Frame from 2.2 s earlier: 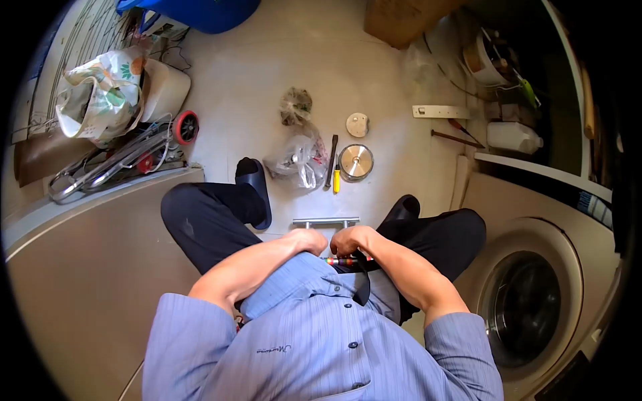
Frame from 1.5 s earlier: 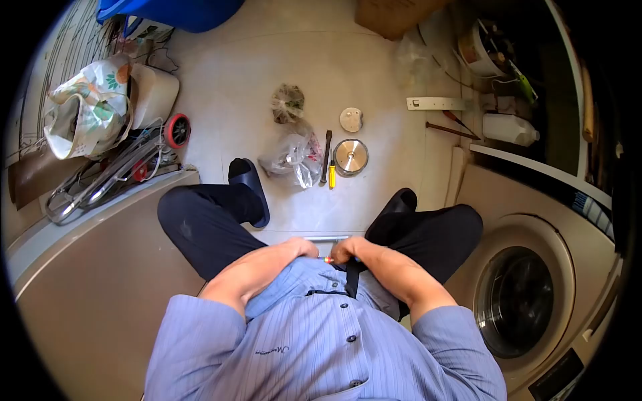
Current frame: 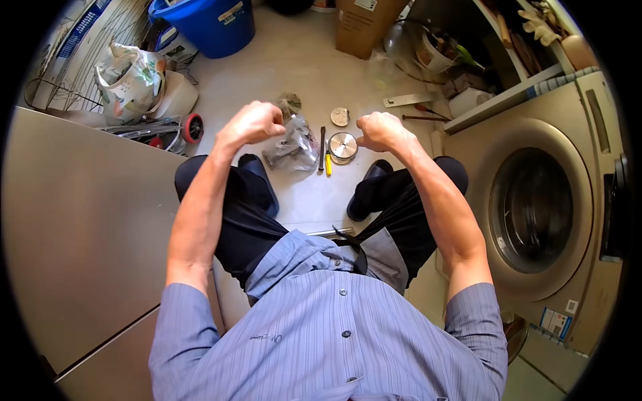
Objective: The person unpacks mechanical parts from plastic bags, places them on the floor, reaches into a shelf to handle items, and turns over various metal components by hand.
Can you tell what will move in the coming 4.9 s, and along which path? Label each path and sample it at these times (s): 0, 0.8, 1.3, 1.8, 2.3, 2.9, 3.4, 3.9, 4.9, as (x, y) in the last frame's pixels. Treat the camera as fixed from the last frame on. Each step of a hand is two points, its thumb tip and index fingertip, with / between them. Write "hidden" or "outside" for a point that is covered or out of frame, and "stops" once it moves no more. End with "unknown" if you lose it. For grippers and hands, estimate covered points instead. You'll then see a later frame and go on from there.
clear plastic bag with red print: (293, 146) (296, 139) (291, 145) (316, 155) (284, 152) (292, 151) (298, 150) (298, 155) (308, 164)
stack of grey metal discs: hidden hidden hidden hidden (284, 129) (337, 115) (363, 129) stops
left hand: (281, 130)/(277, 125) (279, 91)/(275, 103) (279, 109)/(274, 119) (279, 106)/(271, 117) (264, 102)/(266, 103) (261, 116)/(255, 120) (282, 98)/(285, 98) (297, 94)/(294, 98) (298, 114)/(298, 113)
right hand: (360, 142)/(368, 132) (307, 174)/(311, 174) (310, 150)/(314, 150) (278, 145)/(277, 147) (299, 143)/(294, 135) (348, 125)/(349, 116) (363, 138)/(366, 132) (279, 140)/(278, 136) (310, 128)/(301, 123)

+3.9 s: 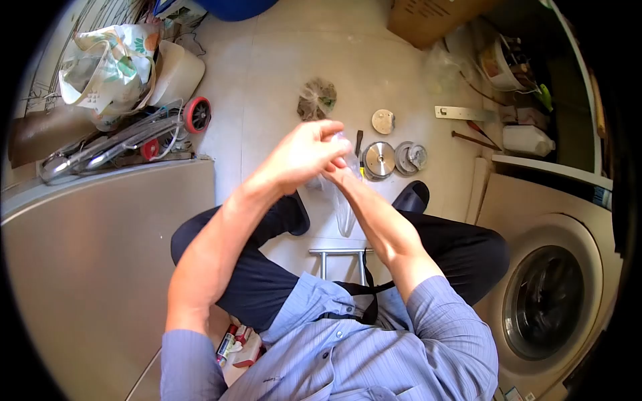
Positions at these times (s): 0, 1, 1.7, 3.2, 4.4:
clear plastic bag with red print: (331, 190) (342, 216) (347, 171) (335, 174) (345, 172)
oval cast metal housing: hidden (346, 184) (374, 126) (352, 121) (352, 121)
left hand: (351, 142)/(340, 128) (346, 171)/(344, 158) (322, 169)/(323, 160) (328, 139)/(324, 132) (300, 162)/(310, 159)
right hand: (307, 157)/(306, 149) (359, 189)/(346, 170) (374, 126)/(374, 126) (325, 177)/(322, 162) (392, 177)/(380, 158)

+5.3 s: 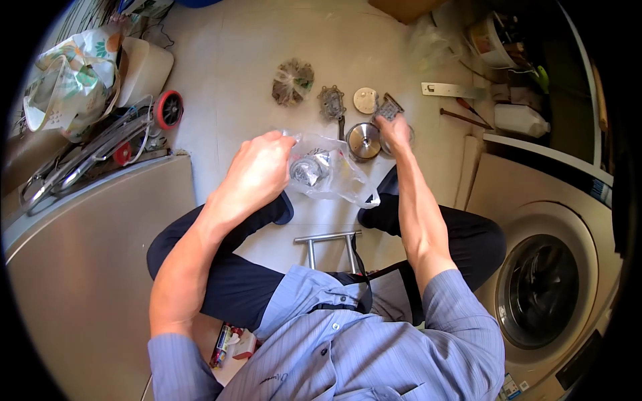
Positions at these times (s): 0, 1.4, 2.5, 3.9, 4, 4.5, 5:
clear plastic bag with red print: (326, 168) (325, 187) (178, 95) (184, 231) (178, 229) (211, 178) (211, 178)
round shiny metal housing: (310, 168) (389, 136) (325, 152) stops
left hand: (285, 153)/(291, 142) (296, 212)/(301, 202) (157, 118)/(139, 109) (217, 263)/(214, 258) (214, 265)/(214, 261) (190, 123)/(193, 117) (297, 89)/(286, 82)
right hand: (385, 119)/(392, 119) (399, 151)/(394, 132) (339, 163)/(343, 154) (445, 173)/(445, 149) (446, 173)/(445, 149) (450, 174)/(449, 150) (445, 188)/(450, 173)

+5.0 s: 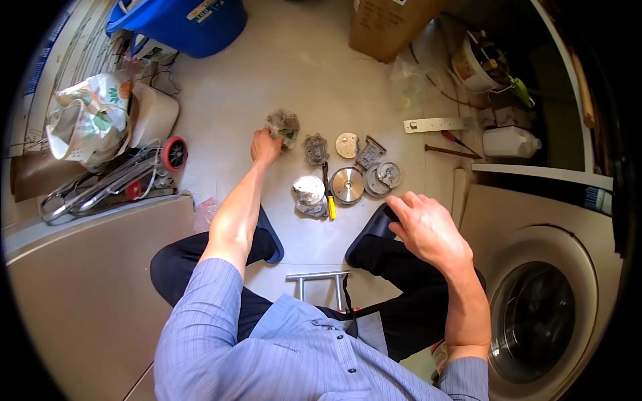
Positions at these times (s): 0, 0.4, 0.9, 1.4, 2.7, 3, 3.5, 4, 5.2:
small plastic bag of brass fittings: (283, 128) (282, 130) (273, 192) (286, 233) (269, 192) (262, 187) (265, 187) (263, 184) (276, 184)
left hand: (280, 139)/(271, 133) (269, 132)/(267, 131) (265, 187)/(266, 187) (271, 229)/(276, 223) (249, 183)/(252, 174) (260, 209)/(268, 201) (254, 203)/(250, 186) (256, 206)/(261, 197) (264, 185)/(267, 178)
right hand: (397, 226)/(400, 211) (395, 224)/(398, 210) (316, 200)/(310, 174) (296, 229)/(296, 223) (271, 178)/(270, 177) (274, 174)/(272, 177) (280, 181)/(283, 183) (261, 207)/(250, 199) (294, 182)/(291, 178)

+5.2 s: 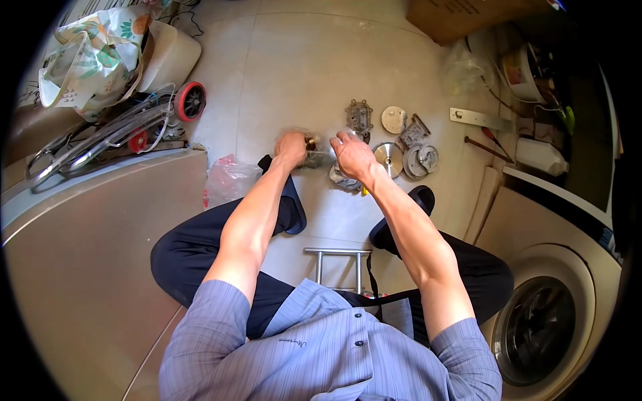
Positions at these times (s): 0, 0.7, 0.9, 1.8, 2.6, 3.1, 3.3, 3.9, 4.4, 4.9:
small plastic bag of brass fittings: (311, 148) (310, 153) (308, 153) (308, 152) (308, 159) (309, 160) (309, 161) (304, 160) (308, 163) (300, 152)
left hand: (298, 148)/(300, 140) (307, 156)/(300, 154) (292, 155)/(289, 152) (298, 143)/(297, 142) (300, 144)/(303, 149) (300, 144)/(303, 152) (301, 147)/(304, 153) (287, 159)/(286, 153) (297, 172)/(293, 164) (280, 147)/(280, 141)
right hand: (339, 150)/(335, 145) (337, 160)/(339, 154) (339, 153)/(340, 148) (335, 159)/(332, 155) (335, 167)/(331, 163) (334, 166)/(330, 163) (334, 167)/(330, 164) (324, 166)/(322, 164) (331, 173)/(328, 173) (324, 158)/(318, 155)

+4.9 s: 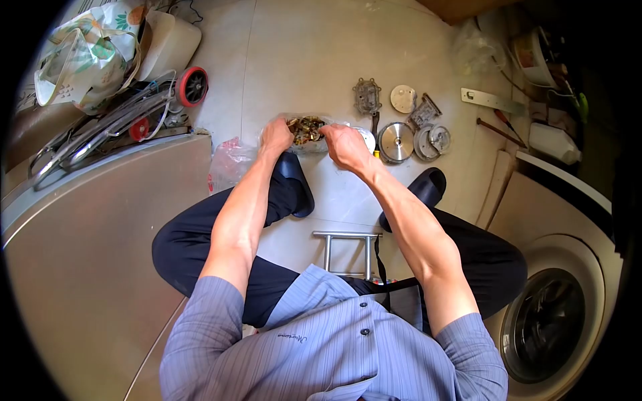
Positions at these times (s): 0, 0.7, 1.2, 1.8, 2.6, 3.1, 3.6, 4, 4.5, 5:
small metal fitting: hidden hidden hidden hidden hidden hidden (320, 140) (304, 141) (311, 151) (361, 191)
left hand: (285, 128)/(285, 122) (290, 129)/(293, 125) (324, 154)/(325, 150) (322, 144)/(324, 135) (319, 154)/(320, 151) (317, 150)/(320, 139) (322, 141)/(325, 133) (302, 137)/(305, 139) (307, 147)/(309, 148) (352, 194)/(352, 193)
right hand: (330, 138)/(324, 134) (334, 138)/(330, 136) (340, 140)/(347, 127) (342, 120)/(345, 121) (347, 139)/(349, 143) (326, 118)/(329, 123) (348, 128)/(347, 132) (345, 139)/(348, 126) (347, 154)/(343, 133) (350, 214)/(352, 199)

